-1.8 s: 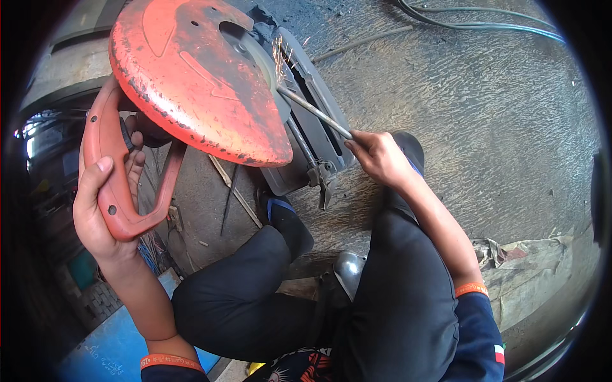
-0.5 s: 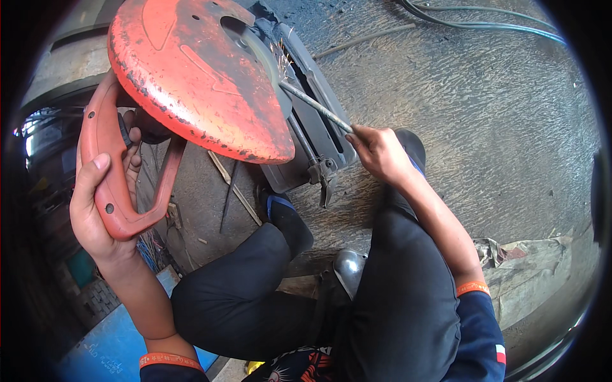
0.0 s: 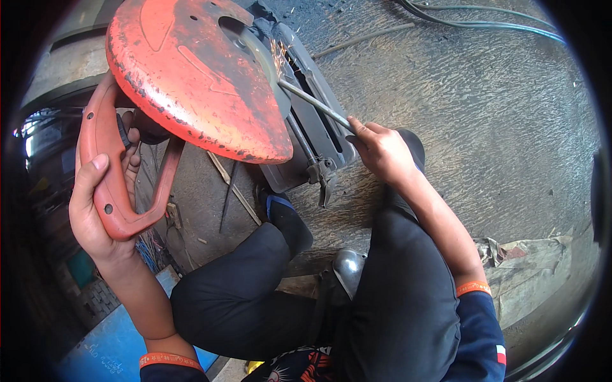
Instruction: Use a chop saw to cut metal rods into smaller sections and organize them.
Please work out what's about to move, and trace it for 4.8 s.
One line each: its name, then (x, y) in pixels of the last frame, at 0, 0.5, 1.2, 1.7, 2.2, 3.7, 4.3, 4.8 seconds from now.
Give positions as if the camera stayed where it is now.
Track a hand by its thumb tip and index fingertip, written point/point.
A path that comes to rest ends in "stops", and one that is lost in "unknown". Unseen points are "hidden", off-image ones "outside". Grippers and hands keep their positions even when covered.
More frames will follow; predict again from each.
red chop saw head with handle and blade guard: (185, 93) (186, 93) (186, 94) (185, 93) hidden (162, 89) stops
short straight metal rod: (368, 137) (366, 142) (368, 139) (388, 56) (387, 37) (64, 301) (92, 235) (97, 223)
right hand: (355, 138)/(352, 121) (358, 134)/(353, 152) (352, 139)/(354, 136) (374, 61)/(369, 52) (364, 43)/(354, 41) (70, 325)/(65, 284) (142, 322)/(129, 322) (74, 267)/(84, 232)

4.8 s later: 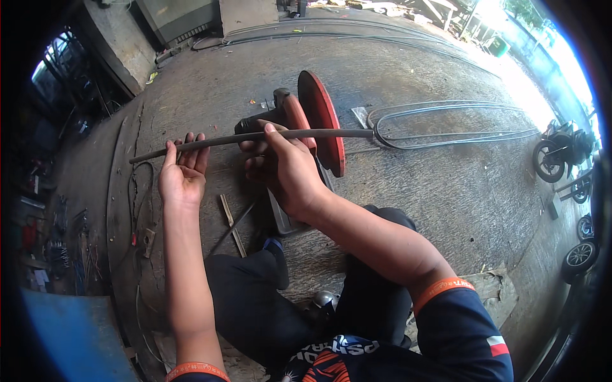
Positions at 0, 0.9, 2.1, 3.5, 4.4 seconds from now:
red chop saw head with handle and blade guard: (308, 119) (308, 119) (308, 126) (298, 128) (297, 133)
short straight metal rod: (251, 137) (299, 84) (356, 198) (361, 196) (388, 182)
left hand: (167, 141)/(179, 141) (190, 137)/(209, 129) (302, 118)/(302, 111) (297, 113)/(297, 110) (321, 129)/(317, 121)
right hand: (272, 125)/(259, 128) (298, 72)/(282, 83) (342, 186)/(342, 195) (349, 190)/(343, 179) (378, 182)/(367, 171)

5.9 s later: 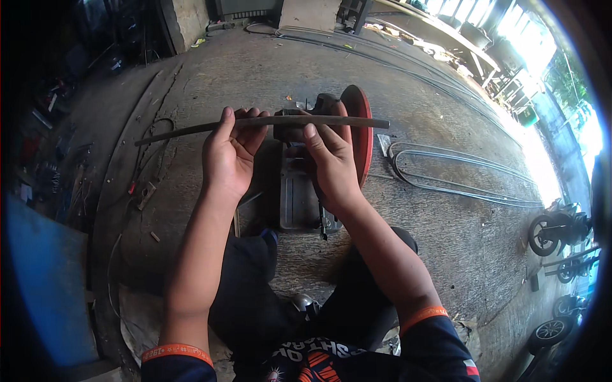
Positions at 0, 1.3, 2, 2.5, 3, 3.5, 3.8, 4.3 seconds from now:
short straight metal rod: (268, 120) (171, 269) stops
left hand: (225, 109)/(243, 111) (182, 266)/(174, 267) (178, 279)/(174, 271) (181, 278)/(173, 271) (183, 279)/(173, 271) (180, 299)/(170, 297) (187, 305)/(178, 304) unknown
right hand: (310, 125)/(298, 123) (196, 268)/(195, 267) (192, 273)/(186, 271) (189, 272)/(184, 272) (187, 274)/(182, 271) (189, 275)/(179, 273) (195, 278)/(183, 276) (194, 282)/(181, 279)

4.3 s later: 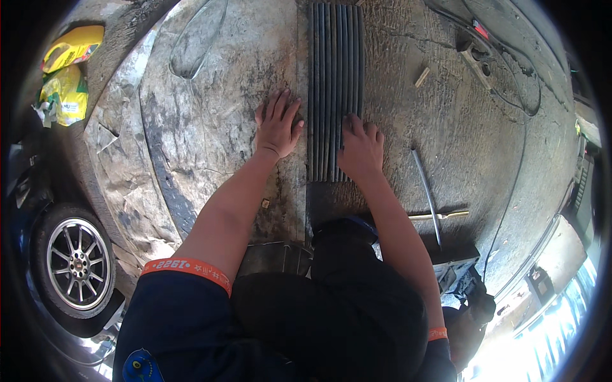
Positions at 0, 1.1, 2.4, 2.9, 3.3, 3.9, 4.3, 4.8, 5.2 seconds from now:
red chop saw head with handle and blade guard: (466, 329) (466, 329) (466, 329) (466, 329) outside outside outside outside outside
chop saw vise screw with T-handle: hidden hidden hidden hidden (401, 375) (394, 329) (384, 295) (384, 284) (383, 297)
right hand: (348, 149)/(350, 120) (329, 142)/(325, 118) (438, 208)/(437, 202) (464, 333)/(479, 306) (420, 280)/(420, 272) (383, 292)/(386, 290) (385, 274)/(379, 271) (370, 259)/(368, 255) (381, 287)/(382, 285)

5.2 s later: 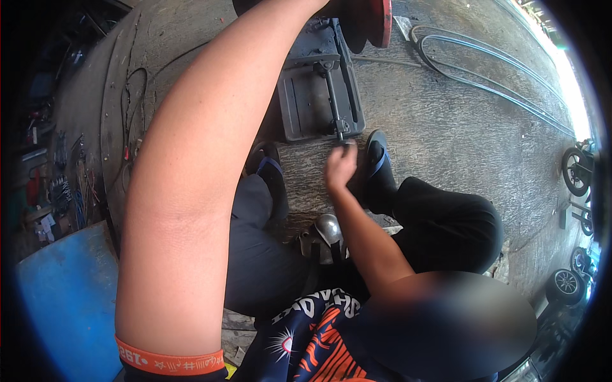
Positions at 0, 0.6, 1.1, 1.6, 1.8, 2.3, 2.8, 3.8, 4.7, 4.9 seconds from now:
red chop saw head with handle and blade guard: (361, 17) (362, 19) (363, 17) (363, 17) (365, 18) (364, 19) (366, 23) (364, 19) outside outside
left hand: outside outside outside outside outside outside outside outside (272, 112)/(267, 105) (261, 145)/(259, 140)
right hand: (327, 153)/(332, 147) (342, 144)/(345, 143) (333, 144)/(335, 151) (301, 183)/(298, 179) (295, 184)/(302, 175) (352, 147)/(350, 145) (336, 181)/(341, 180) (349, 155)/(358, 158) (342, 141)/(337, 145) (332, 156)/(335, 152)

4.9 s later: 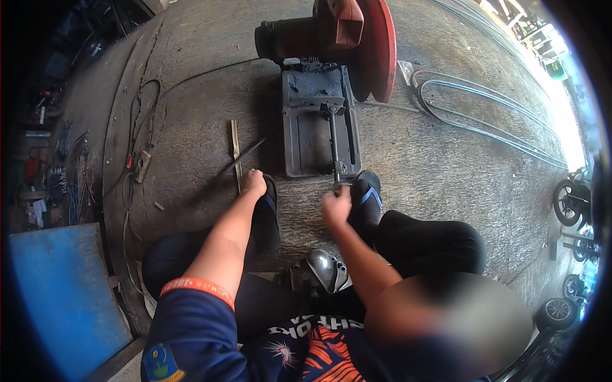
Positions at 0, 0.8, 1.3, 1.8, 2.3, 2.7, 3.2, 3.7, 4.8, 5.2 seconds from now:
red chop saw head with handle and blade guard: (360, 38) (360, 38) (360, 38) (360, 38) (360, 38) (360, 29) (366, 41) (344, 39) stops
long U-bent metal rod: (421, 92) (421, 92) (421, 92) (421, 92) (421, 92) (421, 92) (422, 87) (423, 87) (406, 98) (371, 115)
left hand: (262, 177)/(260, 172) (258, 184)/(256, 183) (262, 184)/(264, 186) (258, 180)/(259, 178) (281, 122)/(278, 112) (406, 38)/(399, 9) (378, 14)/(376, 13) (421, 121)/(419, 121) (404, 121)/(415, 127) (370, 137)/(379, 145)
right hand: (328, 194)/(332, 191) (336, 189)/(340, 185) (336, 187)/(339, 185) (343, 185)/(338, 183) (308, 195)/(311, 196) (310, 204)/(318, 195) (423, 111)/(426, 113) (436, 123)/(436, 123) (430, 145)/(429, 143) (410, 169)/(415, 163)

